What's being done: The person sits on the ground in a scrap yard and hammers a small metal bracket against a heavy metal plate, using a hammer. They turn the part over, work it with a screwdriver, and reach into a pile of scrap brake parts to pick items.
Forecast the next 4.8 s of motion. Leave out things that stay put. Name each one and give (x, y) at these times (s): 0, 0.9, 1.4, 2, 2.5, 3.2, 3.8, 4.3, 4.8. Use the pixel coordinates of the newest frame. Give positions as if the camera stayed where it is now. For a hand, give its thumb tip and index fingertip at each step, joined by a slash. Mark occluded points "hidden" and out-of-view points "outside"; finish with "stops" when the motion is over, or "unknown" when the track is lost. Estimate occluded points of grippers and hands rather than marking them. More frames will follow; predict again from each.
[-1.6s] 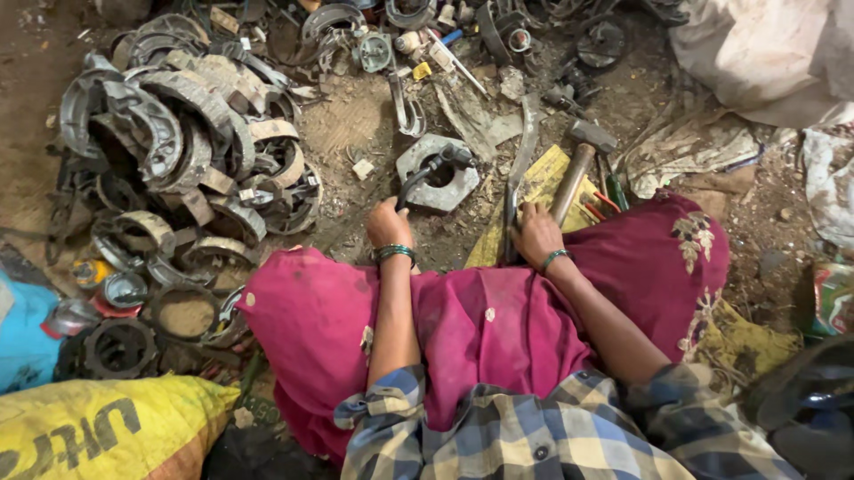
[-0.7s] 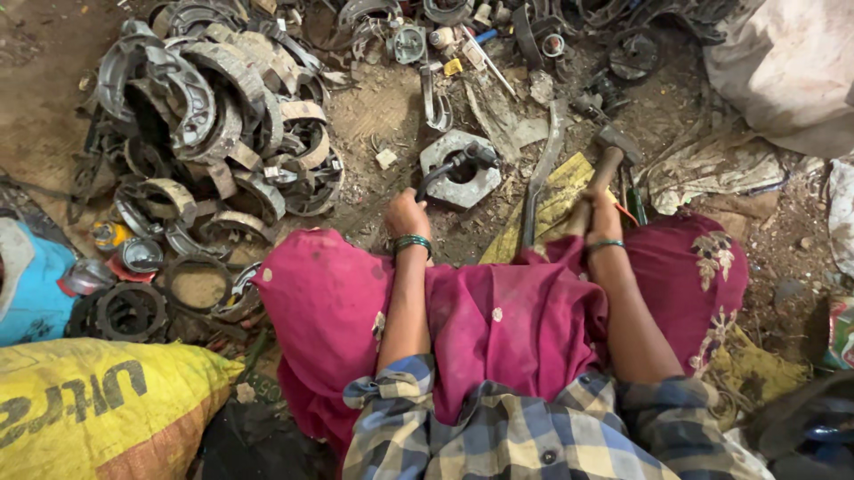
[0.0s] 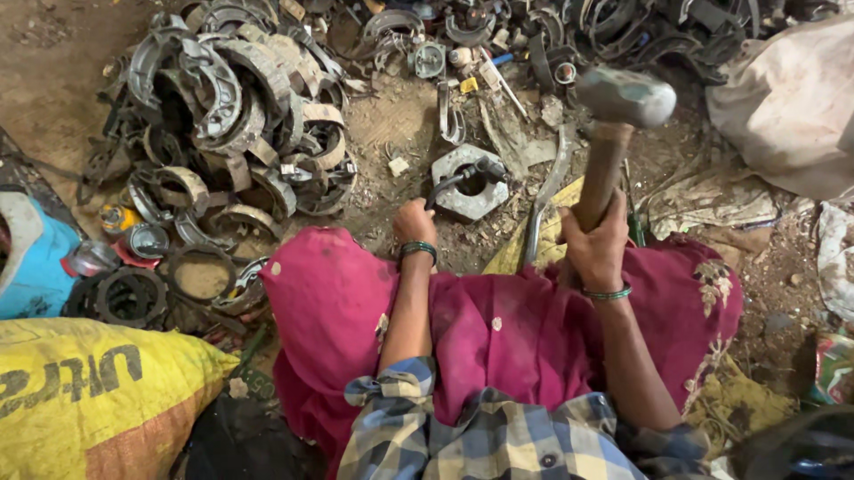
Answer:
wooden-handled hammer: (608, 149) (519, 168) (507, 183) (467, 203) (476, 219) (481, 203) (499, 190) (536, 159) (473, 203)
bent black rod with clamp: (463, 175) (458, 192) (453, 200) (444, 208) (439, 209) (442, 206) (446, 207) (444, 205) (437, 199)
left hand: (431, 201)/(424, 204) (427, 217)/(422, 218) (424, 220)/(419, 220) (417, 217)/(418, 223) (421, 223)/(418, 223) (419, 222)/(415, 225) (416, 225)/(413, 228) (409, 223)/(404, 223) (414, 220)/(405, 224)
right hand: (564, 206)/(595, 185) (504, 234)/(533, 200) (500, 241)/(525, 209) (481, 260)/(495, 226) (486, 261)/(500, 240) (489, 259)/(501, 236) (494, 256)/(513, 234) (517, 233)/(544, 206) (481, 260)/(496, 240)

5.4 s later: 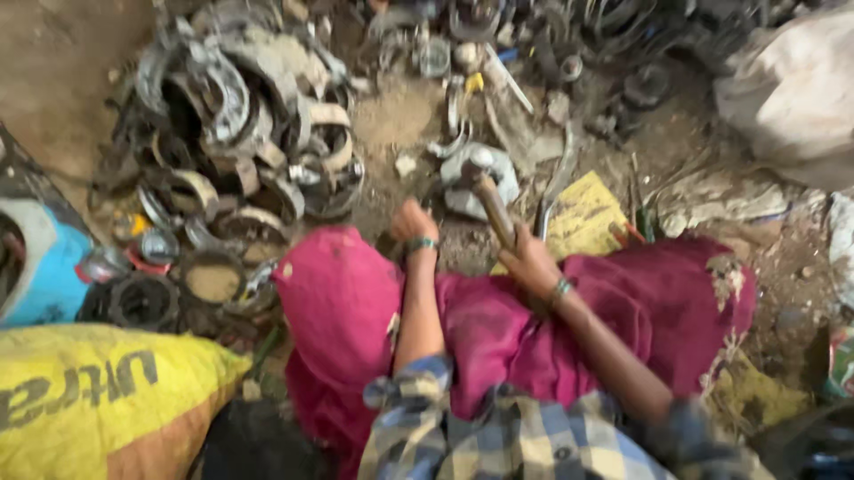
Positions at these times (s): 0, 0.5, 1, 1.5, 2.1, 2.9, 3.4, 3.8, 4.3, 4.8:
wooden-handled hammer: (488, 200) (613, 108) (543, 137) (485, 195) (542, 203) (537, 210) (541, 202) (579, 161) (499, 195) (497, 218)
bent black rod with clamp: (447, 188) (453, 189) (452, 183) (446, 192) (446, 174) (443, 192) (444, 203) stops
left hand: (423, 206)/(415, 206) (420, 214)/(413, 211) (423, 208)/(415, 207) (423, 208)/(417, 210) (424, 197)/(409, 175) (410, 171)/(398, 178) (380, 172)/(394, 193) (369, 178)/(389, 201) (372, 181)/(394, 200) (387, 173)/(409, 193)
right hand: (494, 245)/(508, 226) (554, 209)/(581, 185) (530, 223)/(549, 203) (495, 244)/(508, 225) (528, 243)/(530, 239) (524, 245)/(528, 240) (525, 240)/(535, 232) (551, 235)/(572, 221) (522, 255)/(530, 238) (510, 258)/(521, 234)

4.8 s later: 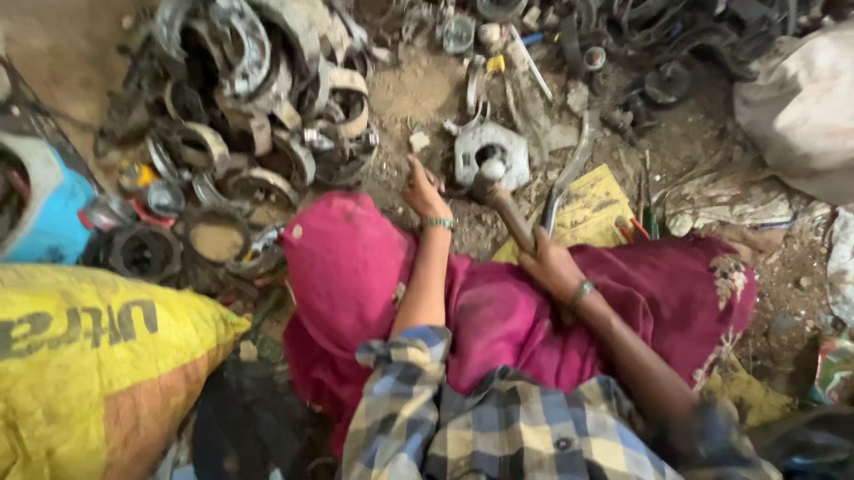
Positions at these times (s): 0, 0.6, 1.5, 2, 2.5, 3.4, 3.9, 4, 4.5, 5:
wooden-handled hammer: (506, 208) (530, 183) (523, 207) (565, 238) (577, 231) stops
bent black rod with clamp: (456, 193) (461, 193) (464, 194) (470, 193) (502, 237) (508, 220) (509, 227) (511, 220) (520, 229) (515, 237)
left hand: (399, 154)/(418, 176) (390, 160)/(410, 185) (395, 154)/(413, 180) (387, 163)/(410, 188) (441, 199)/(448, 230) (446, 197)/(456, 197) (467, 235)/(470, 236) (469, 235)/(470, 231) (488, 233)/(489, 213) (486, 240)/(472, 226)
right hand: (512, 250)/(525, 228) (525, 239)/(540, 227) (521, 242)/(530, 235) (562, 244)/(555, 255) (541, 208)/(529, 224) (576, 220)/(550, 204) (589, 215)/(549, 208) (591, 211)/(547, 209) (558, 210)/(532, 226) (565, 219)/(537, 232)

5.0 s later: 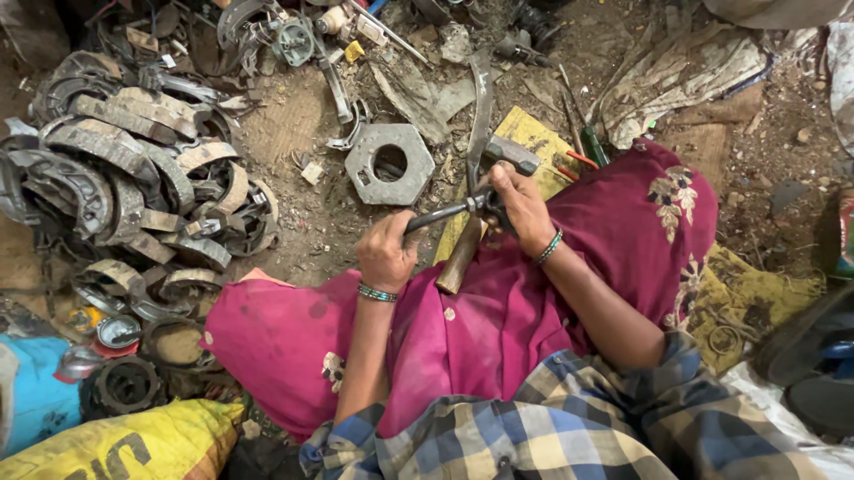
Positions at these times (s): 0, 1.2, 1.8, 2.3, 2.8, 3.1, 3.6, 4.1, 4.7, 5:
bent black rod with clamp: (458, 208) (415, 219) (426, 212) (446, 204) (451, 186) (482, 179) (592, 42) hidden hidden hidden
curved brake shoe piece: (431, 9) (431, 9) (431, 9) (431, 9) (431, 9) (431, 9) (431, 9) (431, 9) outside (448, 18)
left hand: (426, 225)/(411, 214) (372, 213)/(372, 202) (403, 210)/(396, 202) (435, 230)/(428, 224) (441, 226)/(438, 223) (448, 215)/(445, 210) (448, 190)/(441, 175) (470, 198)/(464, 180) stops
right hand: (500, 169)/(482, 190) (493, 203)/(435, 210) (464, 214)/(450, 198) (467, 195)/(456, 185) (446, 214)/(452, 201) (476, 190)/(473, 188) (619, 20)/(611, 21) (455, 37)/outside outside (483, 47)/(497, 39)

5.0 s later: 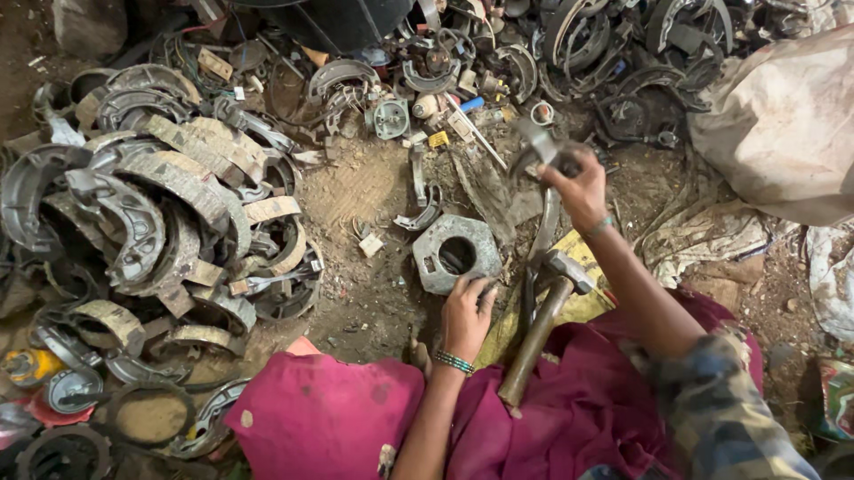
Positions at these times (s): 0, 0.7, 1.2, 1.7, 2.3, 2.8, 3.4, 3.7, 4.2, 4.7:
curved brake shoe piece: (540, 147) (495, 229) stops
small silver metal bracket: hidden hidden (500, 103) (516, 259) (492, 280) (492, 281) (493, 273) (498, 277) (497, 270) (485, 290)
left hand: (494, 290)/(489, 279) (500, 293)/(497, 287) (500, 292)/(498, 284) (489, 276)/(468, 240) (476, 286)/(471, 262) (474, 286)/(474, 271) (464, 280)/(467, 287) (466, 278)/(467, 271) (482, 291)/(469, 283) (473, 286)/(466, 276)
right hand: (536, 165)/(545, 159) (460, 92)/(460, 61) (494, 120)/(512, 85) (542, 261)/(533, 253) (523, 288)/(509, 268) (515, 280)/(501, 278) (512, 278)/(502, 278) (511, 289)/(504, 260) (525, 268)/(508, 263) (513, 271)/(510, 261)

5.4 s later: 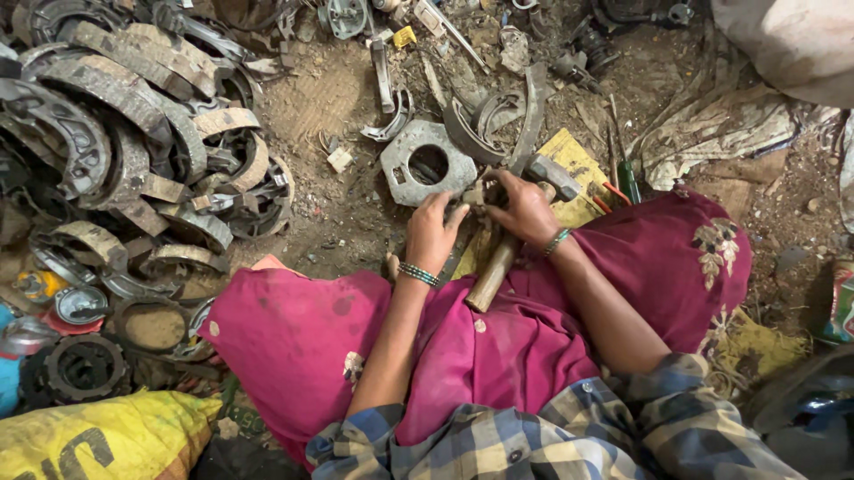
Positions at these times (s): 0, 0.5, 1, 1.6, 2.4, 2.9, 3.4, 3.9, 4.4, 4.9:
small silver metal bracket: (476, 195) (466, 192) (465, 198) (475, 169) (462, 187) (464, 186) (475, 182) (472, 188) (468, 196) (475, 203)
left hand: (466, 206)/(454, 191) (474, 202)/(454, 188) (449, 190)/(446, 183) (410, 179)/(416, 174) (443, 182)/(446, 169) (460, 198)/(448, 165) (467, 206)/(456, 166) (462, 204)/(451, 170) (460, 208)/(454, 175) (466, 211)/(469, 190)
right hand: (488, 209)/(493, 171) (486, 204)/(476, 179) (475, 213)/(477, 207) (491, 194)/(492, 199) (485, 207)/(484, 206) (487, 208)/(491, 205) (495, 200)/(507, 181) (491, 210)/(502, 187) (486, 222)/(499, 179) (491, 210)/(488, 194)

